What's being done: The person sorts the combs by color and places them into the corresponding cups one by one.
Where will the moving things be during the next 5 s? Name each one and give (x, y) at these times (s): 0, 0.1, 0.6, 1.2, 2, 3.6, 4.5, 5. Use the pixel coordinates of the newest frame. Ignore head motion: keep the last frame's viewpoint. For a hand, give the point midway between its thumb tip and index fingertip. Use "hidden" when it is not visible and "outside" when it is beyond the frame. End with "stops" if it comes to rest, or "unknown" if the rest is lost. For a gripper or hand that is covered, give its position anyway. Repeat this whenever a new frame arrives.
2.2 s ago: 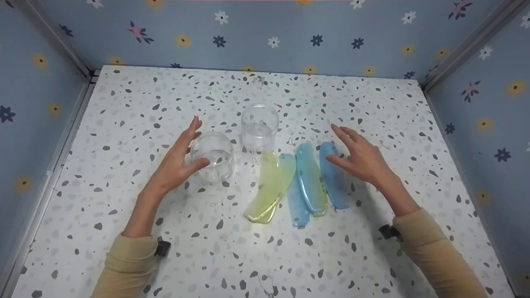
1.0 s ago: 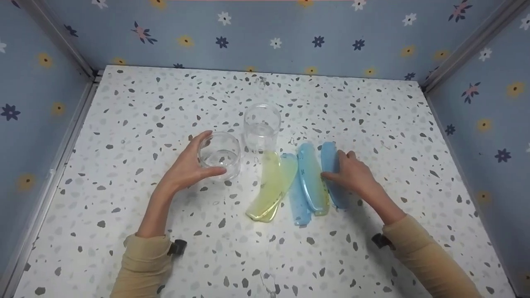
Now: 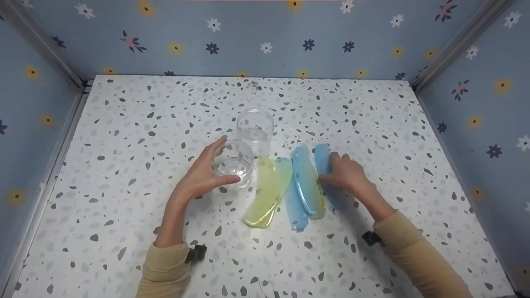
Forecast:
blue comb: (328, 177) (328, 177) (326, 170) (322, 145) (283, 115) (223, 140) (223, 157) (225, 159)
right hand: (320, 164) (320, 165) (322, 157) (317, 132) (279, 104) (218, 138) (224, 144) (247, 134)

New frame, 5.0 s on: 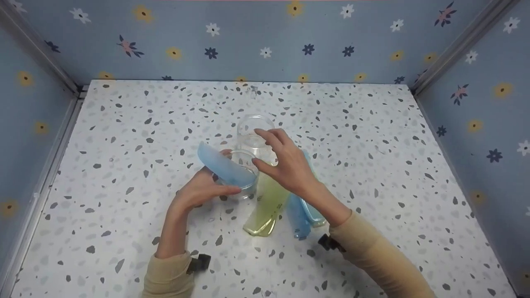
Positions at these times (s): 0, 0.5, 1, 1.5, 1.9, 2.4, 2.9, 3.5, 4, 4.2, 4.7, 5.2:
blue comb: (307, 200) (307, 200) (307, 200) (307, 200) (304, 189) (302, 188) (304, 183) (306, 157) (304, 140) (302, 134) (286, 124) (268, 121)
right hand: (248, 142) (268, 137) (286, 145) (292, 156) (296, 166) (299, 171) (302, 169) (305, 147) (301, 131) (298, 125) (284, 117) (264, 118)

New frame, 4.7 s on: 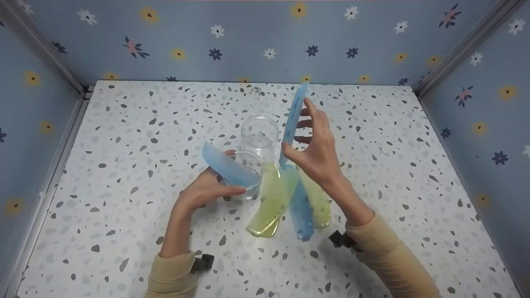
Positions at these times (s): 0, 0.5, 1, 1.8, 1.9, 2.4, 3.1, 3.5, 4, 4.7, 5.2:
blue comb: (292, 124) (274, 121) (253, 134) (239, 151) (238, 153) (230, 163) stops
right hand: (289, 118) (268, 118) (249, 130) (235, 150) (234, 152) (238, 151) (266, 152) (283, 156) (288, 169) (287, 183) (287, 185)

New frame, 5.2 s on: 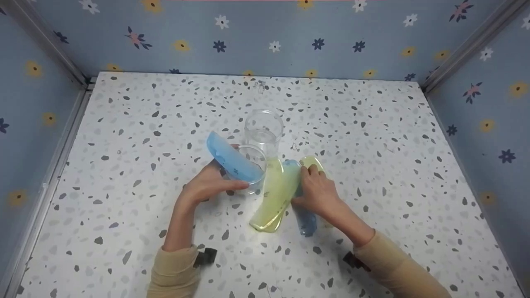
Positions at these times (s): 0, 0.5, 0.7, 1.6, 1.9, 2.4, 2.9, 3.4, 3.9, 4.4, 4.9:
blue comb: (301, 198) (303, 197) (306, 195) (308, 191) (313, 184) (317, 164) (313, 144) (303, 126) (284, 122) (262, 131) (249, 141)
right hand: (291, 181) (292, 182) (294, 184) (297, 181) (307, 172) (314, 151) (310, 134) (299, 120) (280, 116) (257, 124) (244, 135)

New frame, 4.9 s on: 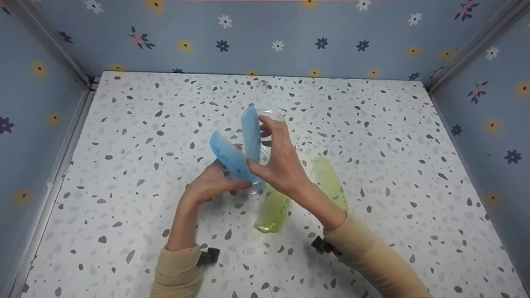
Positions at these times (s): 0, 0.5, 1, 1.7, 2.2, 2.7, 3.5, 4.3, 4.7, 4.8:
clear plastic cup: (251, 168) (252, 167) (251, 169) (244, 162) (229, 155) (216, 148) (207, 139) stops
blue comb: (252, 141) (236, 153) (239, 154) (230, 152) (212, 145) (197, 139) (187, 132) stops
left hand: (242, 162) (241, 164) (239, 163) (231, 159) (217, 151) (203, 143) (194, 133) (175, 131) (160, 122) (158, 119)
right hand: (247, 135) (251, 138) (275, 140) (303, 150) (316, 158) (323, 167) (325, 180) stops

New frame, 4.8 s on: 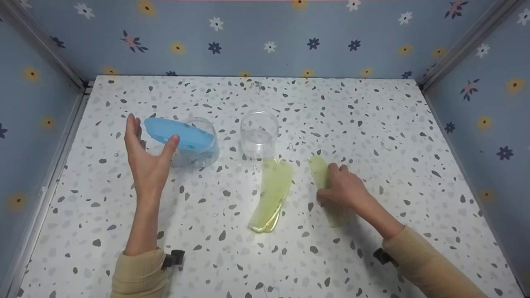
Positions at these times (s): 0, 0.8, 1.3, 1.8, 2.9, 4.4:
clear plastic cup: (259, 134) (259, 134) (259, 134) (259, 134) (259, 133) (248, 148)
yellow-green comb: (327, 190) (327, 179) (330, 170) (330, 161) (332, 141) (312, 118)
left hand: (149, 123) (183, 108) (210, 108) (235, 113) (251, 123) (241, 138)
right hand: (320, 179) (323, 164) (324, 154) (324, 146) (329, 130) (310, 108)

